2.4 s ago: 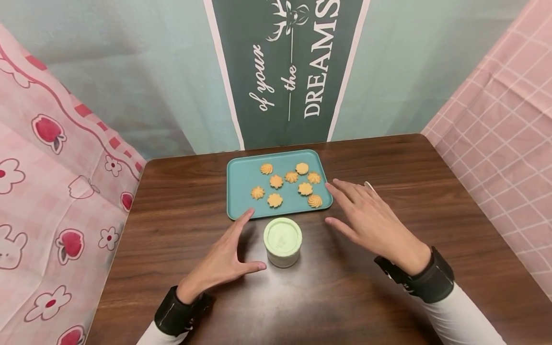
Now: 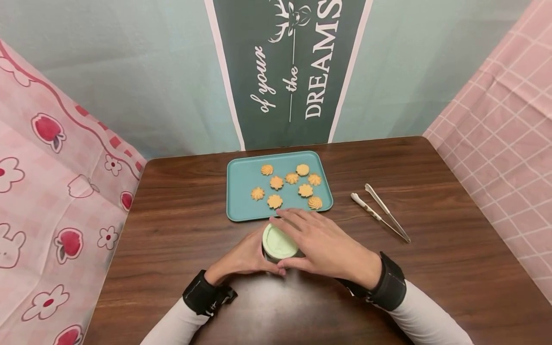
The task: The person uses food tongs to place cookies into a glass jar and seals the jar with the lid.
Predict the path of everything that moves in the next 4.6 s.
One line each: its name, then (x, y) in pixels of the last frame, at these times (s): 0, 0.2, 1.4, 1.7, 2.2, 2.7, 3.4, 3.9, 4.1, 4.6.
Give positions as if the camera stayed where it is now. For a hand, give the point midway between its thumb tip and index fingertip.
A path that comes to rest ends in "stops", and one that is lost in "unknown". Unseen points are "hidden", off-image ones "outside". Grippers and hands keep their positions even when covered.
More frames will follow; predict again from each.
right hand: (279, 244) (277, 245) (275, 245) (275, 246) (273, 252) (278, 253) (268, 246) (273, 249) (275, 252) (279, 257)

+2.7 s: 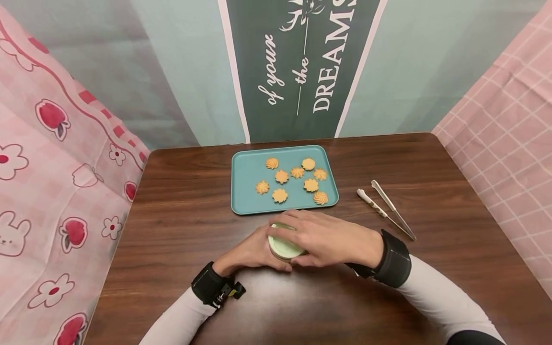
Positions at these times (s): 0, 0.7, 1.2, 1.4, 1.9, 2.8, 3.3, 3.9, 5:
light green round jar lid: (286, 239) (286, 238) (286, 239) (286, 238) (287, 239) (286, 237) (286, 238) (285, 238) (297, 225)
right hand: (285, 251) (275, 244) (280, 247) (282, 250) (286, 255) (270, 244) (280, 252) (287, 256) (296, 240)

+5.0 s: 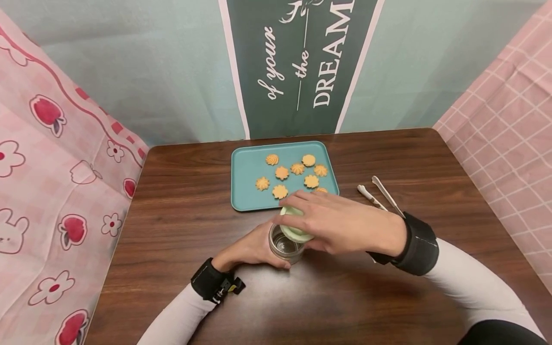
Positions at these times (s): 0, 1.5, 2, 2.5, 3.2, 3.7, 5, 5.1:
light green round jar lid: (298, 222) (328, 227) (328, 228) stops
right hand: (297, 237) (327, 233) (328, 236) (325, 239) (323, 238) (327, 226) (379, 202) (382, 202)

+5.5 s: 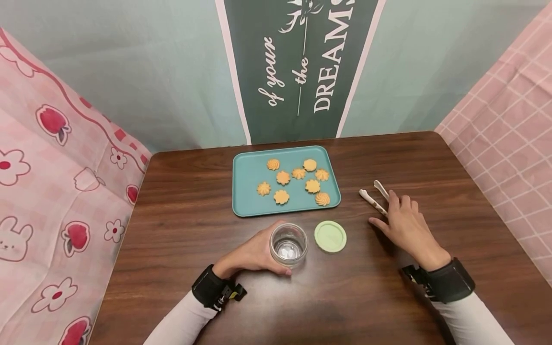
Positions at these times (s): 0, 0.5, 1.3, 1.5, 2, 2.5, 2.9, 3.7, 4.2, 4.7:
white-tipped food tongs: (381, 201) (381, 201) (386, 206) (385, 208) (389, 207) (385, 202) (377, 201) (352, 207) (344, 206) (336, 209)
right hand: (390, 207) (396, 209) (394, 211) (397, 213) (400, 213) (395, 203) (384, 201) (362, 204) (353, 203) (350, 207)

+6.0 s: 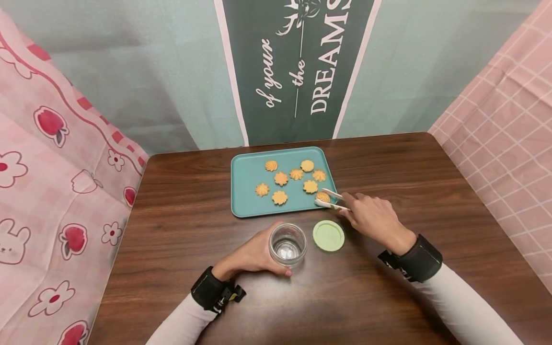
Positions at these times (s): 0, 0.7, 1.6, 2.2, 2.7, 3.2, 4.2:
white-tipped food tongs: (338, 202) (340, 199) (336, 197) (330, 208) (326, 225) (321, 238) (321, 233)
round swirled butter cookie: (323, 197) (322, 192) (313, 189) (303, 200) (294, 218) (290, 233) (290, 251)
right hand: (350, 206) (351, 201) (347, 201) (340, 211) (331, 227) (326, 240) (325, 233)

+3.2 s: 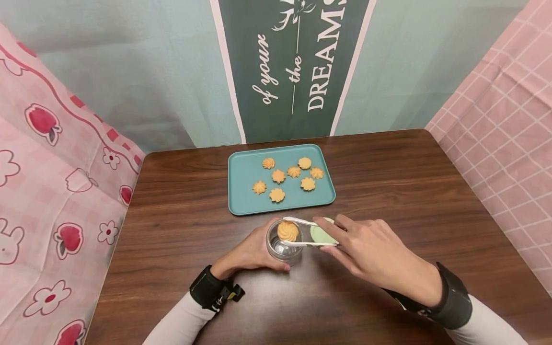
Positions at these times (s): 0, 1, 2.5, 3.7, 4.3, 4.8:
white-tipped food tongs: (318, 235) (318, 230) (326, 191) (331, 186) stops
round swirled butter cookie: (287, 231) (287, 248) stops
right hand: (324, 237) (322, 230) (333, 193) (339, 186) stops

